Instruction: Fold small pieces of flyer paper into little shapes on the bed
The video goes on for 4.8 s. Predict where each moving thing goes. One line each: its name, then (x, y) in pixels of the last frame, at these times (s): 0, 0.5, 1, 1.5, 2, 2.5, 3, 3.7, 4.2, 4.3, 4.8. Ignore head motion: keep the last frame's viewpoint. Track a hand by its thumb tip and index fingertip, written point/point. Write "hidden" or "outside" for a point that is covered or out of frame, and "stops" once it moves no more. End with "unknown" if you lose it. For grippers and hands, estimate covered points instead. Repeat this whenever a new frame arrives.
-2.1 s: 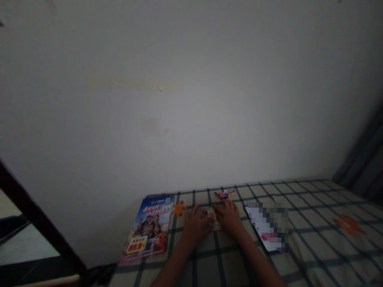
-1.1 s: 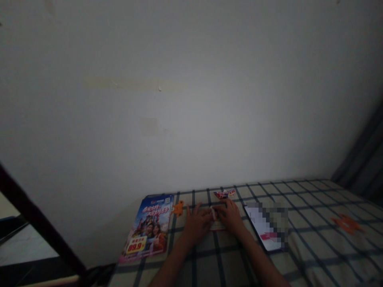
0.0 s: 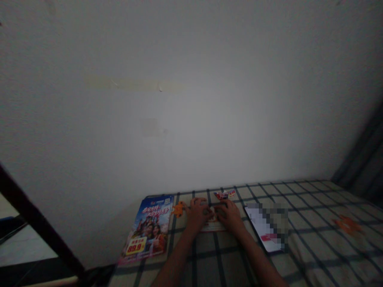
right hand: (219, 214)/(216, 208) (220, 214)/(215, 207) (220, 215)/(215, 210) (222, 217)/(218, 212) (224, 220)/(221, 215) (227, 222)/(223, 216) (231, 225)/(227, 220) (233, 223)/(230, 221) (222, 213)/(218, 210) stops

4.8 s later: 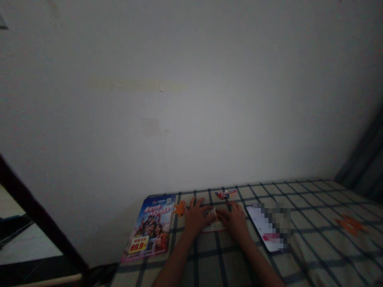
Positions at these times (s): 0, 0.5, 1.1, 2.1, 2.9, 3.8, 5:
right hand: (222, 215)/(218, 210) (227, 219)/(226, 218) (229, 221)/(232, 225) (225, 215)/(224, 215) (225, 219)/(222, 218) (220, 208)/(218, 208) (223, 214)/(222, 215)

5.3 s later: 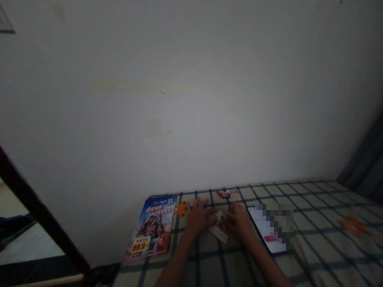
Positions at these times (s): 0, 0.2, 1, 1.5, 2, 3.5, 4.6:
small folded piece of flyer paper: (219, 224) (218, 225) (218, 224) (218, 223) (217, 222) (213, 217) (214, 217)
left hand: (217, 219)/(216, 211) (217, 219)/(217, 211) (217, 218)/(217, 213) (215, 216)/(215, 212) (215, 217)/(214, 211) (216, 231)/(215, 219) (214, 223)/(216, 219)
right hand: (227, 221)/(226, 221) (228, 223)/(226, 223) (229, 232)/(229, 233) (226, 222)/(224, 221) (230, 229)/(226, 226) (222, 229)/(218, 221) (223, 224)/(219, 222)

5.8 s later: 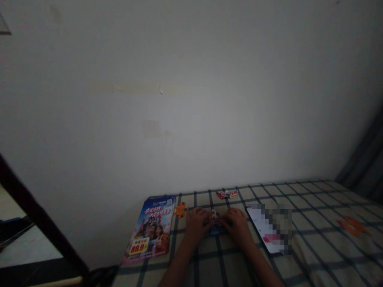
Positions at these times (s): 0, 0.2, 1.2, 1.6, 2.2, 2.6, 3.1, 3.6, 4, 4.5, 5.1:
left hand: (214, 222)/(215, 213) (214, 221)/(215, 213) (212, 220)/(214, 218) (214, 220)/(213, 220) (215, 223)/(215, 220) (219, 226)/(216, 221) (219, 225)/(218, 217) stops
right hand: (221, 221)/(221, 221) (221, 219)/(221, 219) (221, 217)/(221, 216) (222, 220)/(220, 218) (223, 218)/(218, 211) (223, 220)/(220, 217) (223, 220)/(220, 217) (222, 215)/(220, 214) (221, 217)/(219, 214) (223, 223)/(220, 215) (221, 235)/(219, 216)

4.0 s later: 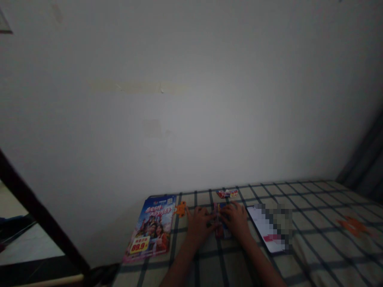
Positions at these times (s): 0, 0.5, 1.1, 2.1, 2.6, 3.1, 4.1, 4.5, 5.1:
right hand: (222, 216)/(219, 213) (223, 222)/(220, 214) (221, 234)/(219, 215) (226, 226)/(221, 219) (225, 225)/(220, 219) (225, 222)/(219, 218) (224, 213)/(218, 207) (220, 216)/(217, 212) (220, 219)/(217, 212)

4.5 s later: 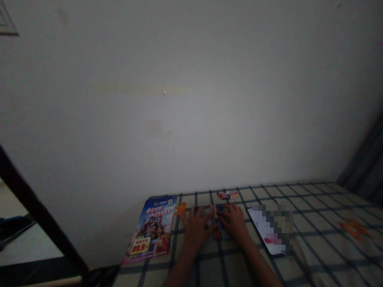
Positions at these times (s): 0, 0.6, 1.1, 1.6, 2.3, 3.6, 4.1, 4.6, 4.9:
right hand: (221, 217)/(217, 213) (220, 220)/(217, 213) (221, 231)/(218, 217) (222, 236)/(219, 221) (225, 229)/(222, 227) (222, 212)/(219, 208) (221, 217)/(219, 211) (221, 228)/(219, 215) (220, 237)/(220, 218)

